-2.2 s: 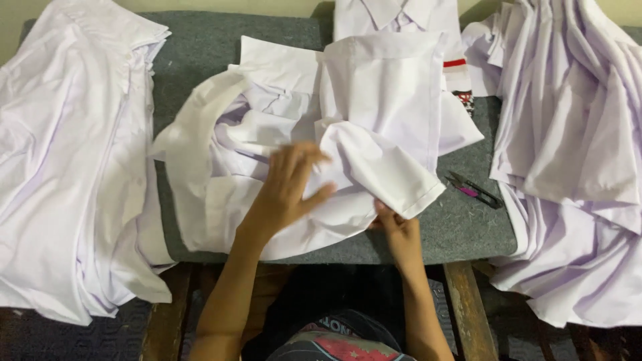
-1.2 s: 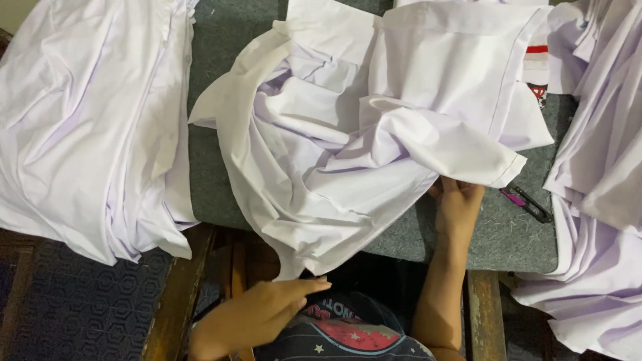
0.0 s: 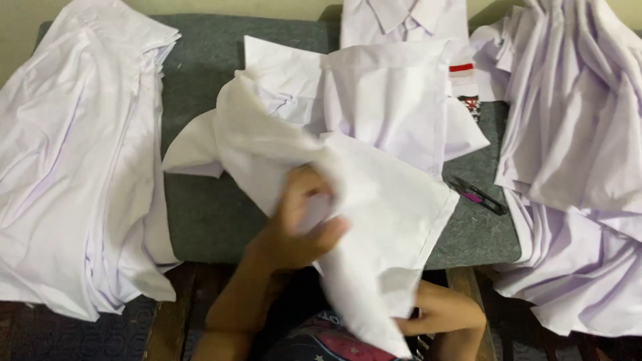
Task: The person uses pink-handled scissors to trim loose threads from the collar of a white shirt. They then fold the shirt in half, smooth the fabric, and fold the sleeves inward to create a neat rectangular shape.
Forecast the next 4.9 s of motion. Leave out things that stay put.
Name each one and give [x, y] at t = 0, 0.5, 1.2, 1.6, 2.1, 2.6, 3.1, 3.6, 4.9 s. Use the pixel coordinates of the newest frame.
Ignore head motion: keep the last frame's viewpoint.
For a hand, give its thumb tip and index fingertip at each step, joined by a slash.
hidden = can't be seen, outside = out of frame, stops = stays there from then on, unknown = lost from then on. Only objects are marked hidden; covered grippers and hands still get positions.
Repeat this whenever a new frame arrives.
white short-sleeved shirt with badge: [336, 165] [359, 153] [337, 168] [319, 194] [331, 198] [343, 186] [340, 191] [357, 180] [360, 175]
left hand: [341, 223]/[327, 180] [383, 206]/[398, 181] [207, 172]/[209, 163] [200, 262]/[193, 239] [219, 244]/[199, 197] [248, 113]/[228, 100] [262, 112]/[286, 101] [379, 218]/[391, 206] [277, 41]/[281, 36]
right hand: [386, 322]/[385, 316] [540, 263]/[527, 254] [407, 182]/[400, 173] [431, 179]/[423, 177] [446, 185]/[461, 211] [462, 173]/[461, 185] [450, 276]/[445, 257] [409, 188]/[413, 161] [545, 195]/[553, 165]

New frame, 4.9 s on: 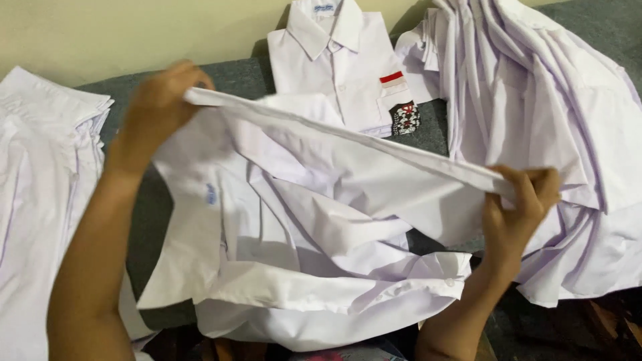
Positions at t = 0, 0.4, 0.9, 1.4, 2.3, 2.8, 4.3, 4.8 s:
white short-sleeved shirt with badge: [316, 211] [282, 188] [305, 222] [305, 221] [309, 189] [305, 198] [304, 205] [301, 186]
left hand: [206, 98]/[208, 94] [33, 84]/[45, 51] [186, 239]/[188, 221] [195, 90]/[179, 94] [131, 51]/[124, 59] [272, 208]/[270, 189] [228, 105]/[212, 106] [230, 96]/[214, 91]
right hand: [493, 191]/[491, 163] [503, 77]/[483, 65] [464, 209]/[449, 205] [435, 158]/[436, 147] [432, 99]/[438, 96] [444, 137]/[459, 128] [439, 98]/[440, 101] [428, 55]/[426, 53]

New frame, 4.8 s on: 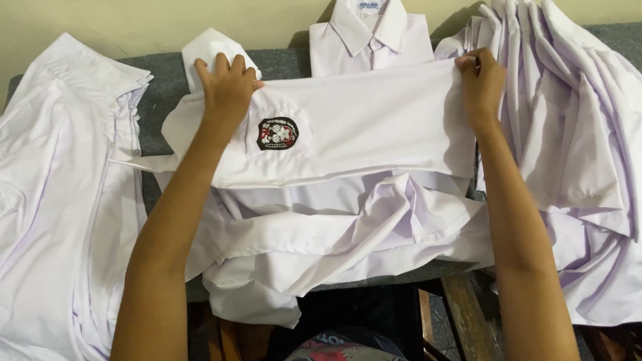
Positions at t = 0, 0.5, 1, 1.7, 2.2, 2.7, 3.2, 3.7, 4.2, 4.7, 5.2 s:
white short-sleeved shirt with badge: [321, 180] [316, 187] [313, 196] [321, 194] [324, 195] [324, 189] [328, 188] [322, 186] [326, 190] [330, 189] [333, 189]
left hand: [262, 84]/[248, 77] [243, 252]/[242, 244] [168, 258]/[192, 250] [157, 196]/[146, 198] [221, 209]/[226, 197] [225, 198]/[241, 183] [235, 181]/[236, 177] [237, 201]/[249, 190] [213, 246]/[217, 235] [210, 260]/[187, 273] [192, 291]/[183, 297]
right hand: [464, 63]/[463, 61] [421, 228]/[413, 188] [483, 212]/[473, 207] [487, 198]/[497, 223] [493, 166]/[484, 169] [474, 189]/[476, 180] [471, 158]/[481, 161] [474, 130]/[491, 142] [498, 164]/[508, 153] [509, 245]/[515, 250] [530, 250]/[537, 248]

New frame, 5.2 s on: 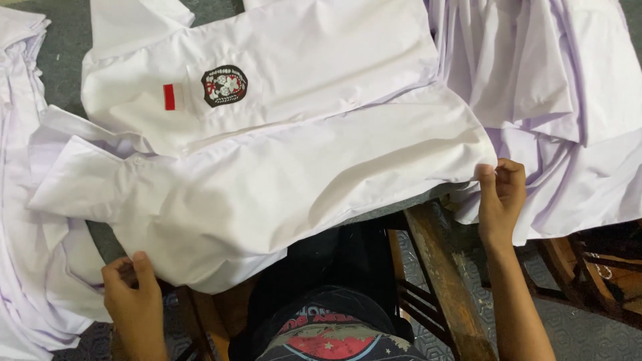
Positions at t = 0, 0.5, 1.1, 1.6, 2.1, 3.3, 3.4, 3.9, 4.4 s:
white short-sleeved shirt with badge: [281, 125] [280, 124] [275, 128] [267, 128] [273, 133] stops
left hand: [140, 253]/[133, 262] [122, 256]/[117, 263] [135, 257]/[129, 270] [125, 244]/[126, 228] [164, 200]/[148, 175] [179, 147]/[99, 131] [168, 140]/[88, 129] [155, 163]/[96, 140] [157, 159]/[102, 140]
right hand: [487, 166]/[494, 164] [482, 161]/[482, 159] [462, 185]/[473, 180] [365, 194]/[360, 175] [190, 221]/[177, 189] [425, 72]/[442, 56] [433, 57]/[447, 47] [429, 81]/[447, 68] [428, 97]/[444, 66]

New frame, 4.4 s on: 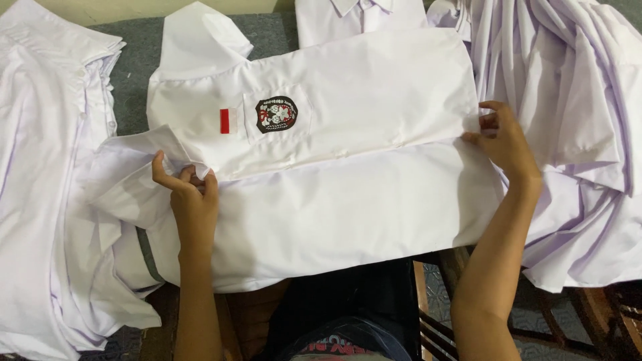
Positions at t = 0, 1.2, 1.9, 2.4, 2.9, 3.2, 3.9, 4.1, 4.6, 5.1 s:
left hand: [208, 175]/[164, 155] [276, 206]/[260, 197] [320, 210]/[312, 181] [323, 210]/[316, 182] [378, 202]/[370, 170] stops
right hand: [465, 135]/[482, 106] [358, 194]/[345, 176] [392, 183]/[395, 162] [439, 175]/[447, 154] [424, 176]/[435, 156] [392, 178]/[396, 155] [440, 159]/[450, 145] [460, 154]/[476, 143] [444, 163]/[455, 151] [416, 169]/[421, 155]

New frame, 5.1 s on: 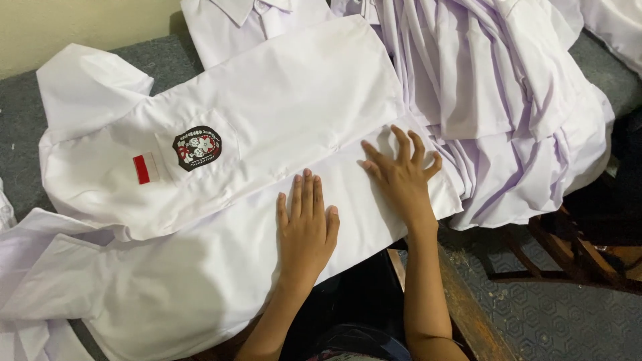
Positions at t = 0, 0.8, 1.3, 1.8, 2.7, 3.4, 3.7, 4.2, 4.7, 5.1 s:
left hand: [334, 209]/[318, 180] [334, 209]/[317, 179] [334, 209]/[317, 179] [333, 210]/[317, 180] [334, 209]/[317, 179] [423, 259]/[416, 255] [377, 213]/[371, 183] stops
right hand: [362, 165]/[365, 148] [399, 139]/[417, 126] [393, 143]/[397, 130] [401, 141]/[407, 121] [399, 141]/[423, 121] [443, 173]/[433, 157] [390, 210]/[414, 185] [417, 194]/[452, 179] [403, 212]/[416, 184] [390, 218]/[397, 187]

